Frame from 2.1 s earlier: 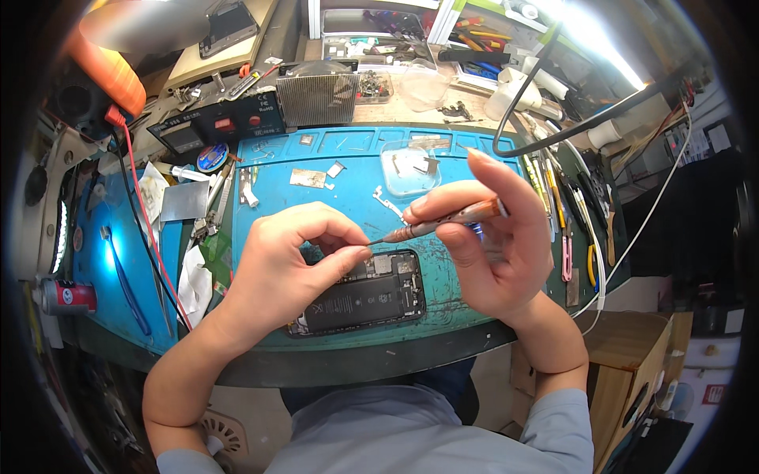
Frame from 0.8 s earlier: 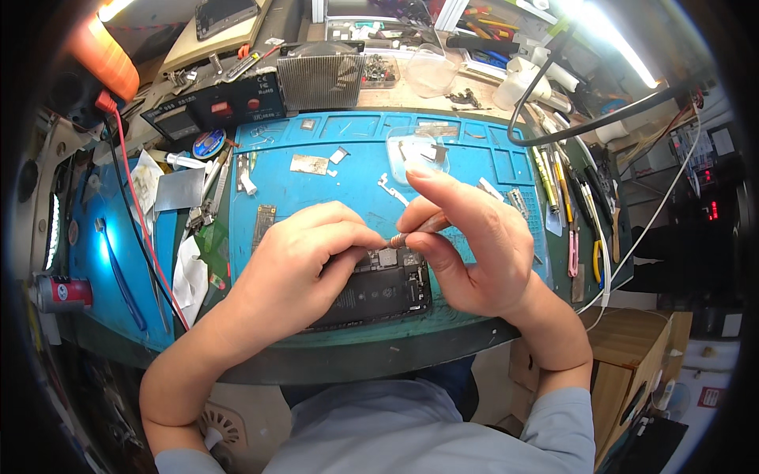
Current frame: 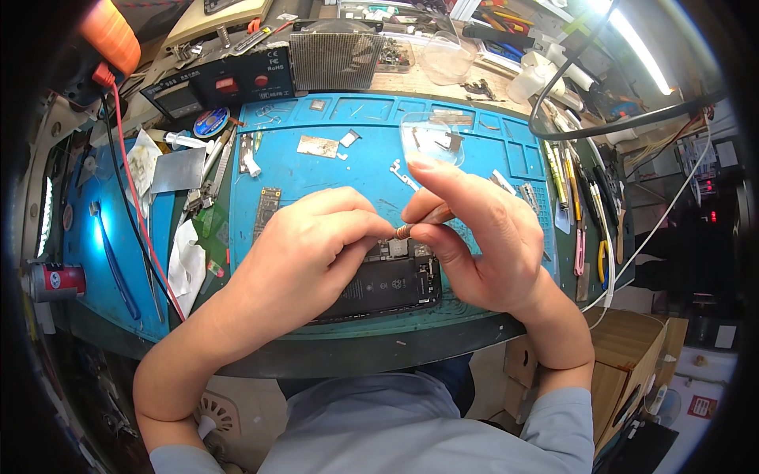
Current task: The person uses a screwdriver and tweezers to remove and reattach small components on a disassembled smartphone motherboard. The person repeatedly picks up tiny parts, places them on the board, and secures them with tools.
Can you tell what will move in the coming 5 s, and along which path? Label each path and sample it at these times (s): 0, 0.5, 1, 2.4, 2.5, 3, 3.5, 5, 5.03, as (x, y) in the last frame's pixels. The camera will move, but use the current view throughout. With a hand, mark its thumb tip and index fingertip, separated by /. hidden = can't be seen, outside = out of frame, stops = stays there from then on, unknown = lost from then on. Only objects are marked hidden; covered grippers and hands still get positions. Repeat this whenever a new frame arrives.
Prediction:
silver and orange precision screwdriver: (435, 217) (419, 227) (421, 222) (419, 218) (419, 218) (441, 146) (414, 155) (442, 211) (441, 211)
right hand: (406, 225)/(403, 158) (399, 240)/(391, 177) (415, 230)/(391, 172) (416, 224)/(384, 160) (413, 221)/(384, 155) (453, 149)/(464, 115) (425, 159)/(434, 130) (419, 216)/(420, 139) (417, 216)/(417, 142)

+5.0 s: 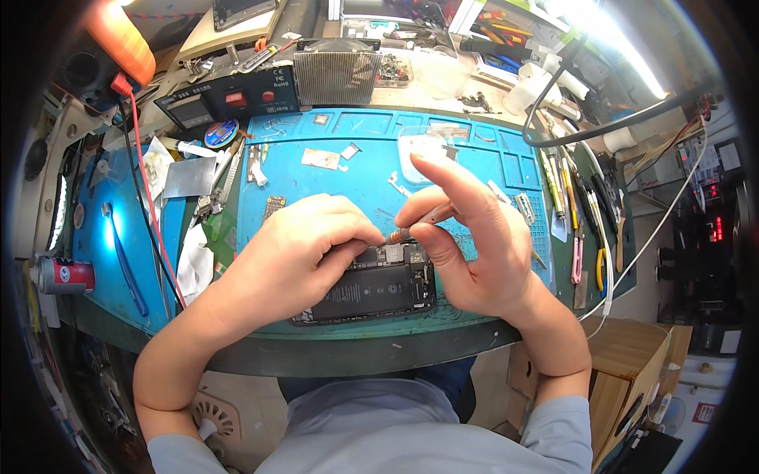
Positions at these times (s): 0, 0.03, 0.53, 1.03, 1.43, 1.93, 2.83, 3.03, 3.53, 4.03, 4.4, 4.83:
silver and orange precision screwdriver: (432, 218) (432, 219) (428, 220) (422, 225) (404, 234) (403, 227) (406, 227) (409, 221) (414, 217) (413, 218) (470, 174) (484, 160)
left hand: (356, 251)/(372, 240) (356, 251)/(372, 242) (356, 251)/(372, 242) (356, 253)/(373, 241) (353, 254)/(367, 244) (362, 253)/(369, 241) (326, 196)/(333, 183) (300, 173)/(309, 160) (257, 132)/(261, 121) (257, 147)/(260, 134) (255, 179)/(263, 163) (265, 177)/(266, 158)
right hand: (412, 224)/(411, 152) (410, 224)/(407, 155) (405, 226)/(402, 157) (403, 229)/(392, 166) (402, 239)/(372, 193) (401, 236)/(363, 174) (406, 236)/(368, 176) (400, 234)/(364, 171) (407, 231)/(373, 170) (407, 229)/(372, 163) (469, 173)/(484, 94) (487, 157)/(503, 94)

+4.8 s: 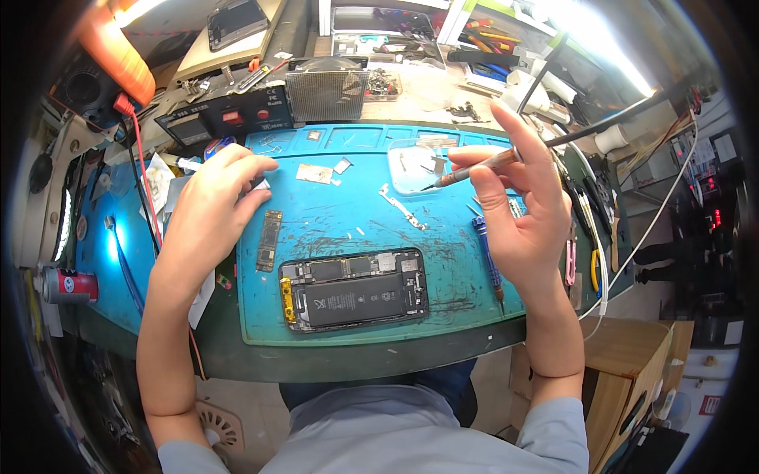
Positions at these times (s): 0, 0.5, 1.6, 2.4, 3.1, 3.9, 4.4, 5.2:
silver and orange precision screwdriver: (471, 171) (474, 174) (542, 183) (499, 203) (457, 256) (423, 283) (418, 286) (433, 281)
left hand: (264, 192)/(265, 173) (270, 242)/(280, 205) (306, 170)/(300, 169) (371, 214)/(370, 203) (400, 252)/(405, 222) (388, 329)/(390, 288) (395, 331)/(392, 290) (393, 328)/(397, 291)
right hand: (474, 168)/(486, 105) (472, 171)/(482, 109) (520, 171)/(526, 102) (448, 206)/(453, 181) (439, 257)/(442, 250) (422, 287)/(425, 276) (427, 289)/(420, 279) (445, 282)/(428, 267)

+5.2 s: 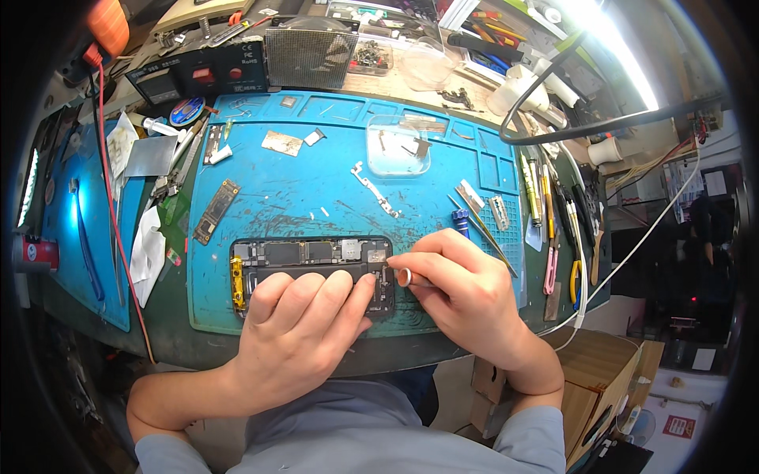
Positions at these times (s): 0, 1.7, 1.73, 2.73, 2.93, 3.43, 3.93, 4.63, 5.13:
silver and orange precision screwdriver: (402, 276) (403, 297) (413, 294) (527, 229) stops
metal tweezers with yellow band: (484, 233) (484, 233) (484, 233) (485, 231) (509, 242) (440, 324) (437, 319) (435, 314) (521, 275)
left hand: (354, 322)/(360, 282) (335, 324)/(351, 286) (334, 324)/(351, 286) (335, 318)/(355, 275) stops
right hand: (415, 277)/(397, 259) (404, 299)/(391, 273) (410, 291)/(400, 263) (495, 251)/(499, 222) (518, 271)/(504, 242) (414, 327)/(417, 300) (412, 312)/(410, 295) (415, 317)/(417, 292) (501, 269)/(503, 243)

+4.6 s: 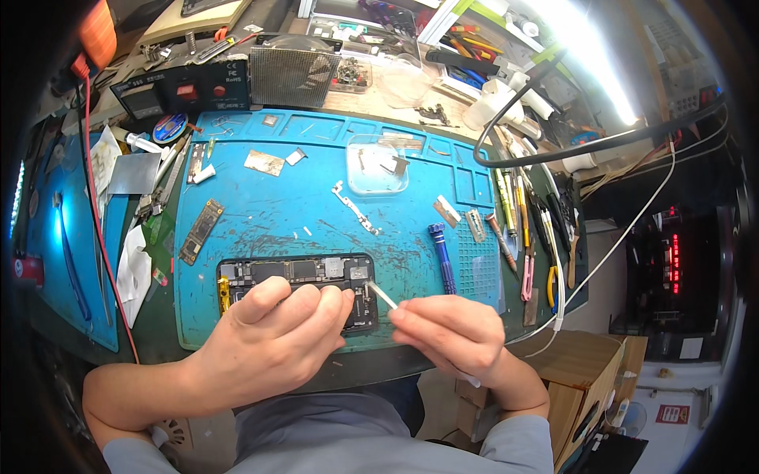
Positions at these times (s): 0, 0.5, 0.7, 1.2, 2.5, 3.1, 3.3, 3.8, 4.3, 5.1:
silver and orange precision screwdriver: (502, 242) (502, 242) (505, 243) (491, 303) (412, 318) (405, 305) (405, 298) (439, 302) (418, 245) (361, 322)
metal tweezers with yellow band: (419, 327) (498, 286) (472, 287) stops
left hand: (322, 335)/(333, 298) (322, 333)/(339, 296) (326, 333)/(343, 294) (333, 288)/(347, 276) (367, 293)/(394, 233) (372, 297)/(377, 254) (356, 288)/(378, 249) (343, 289)/(339, 275) (305, 227)/(294, 220) (302, 232)/(293, 225)
right hand: (398, 329)/(398, 306) (478, 279)/(480, 254) (498, 255)/(499, 229) (472, 272)/(495, 229) (387, 285)/(361, 248) (375, 290)/(364, 222) (384, 282)/(368, 215) (413, 271)/(445, 192) (406, 247)/(416, 244) (375, 298)/(375, 285)

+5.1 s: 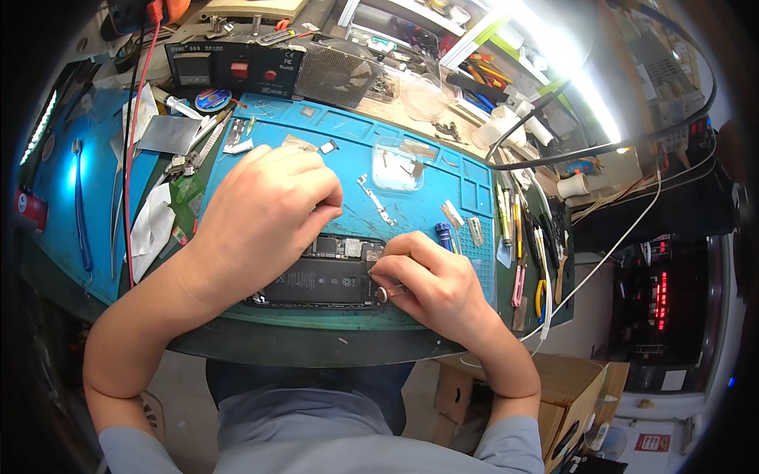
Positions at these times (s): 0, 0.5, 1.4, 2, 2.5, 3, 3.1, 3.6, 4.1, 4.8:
silver and orange precision screwdriver: (379, 292) (381, 288) (484, 235) (472, 255) (459, 244) (463, 241) (462, 240) (479, 230) (424, 263) (398, 272)
right hand: (382, 286)/(385, 271) (384, 288)/(384, 271) (483, 243)/(516, 177) (446, 266)/(514, 220) (440, 256)/(492, 242) (444, 255)/(510, 211) (445, 251)/(514, 199) (465, 236)/(515, 185) (398, 268)/(423, 225) (391, 277)/(398, 240)

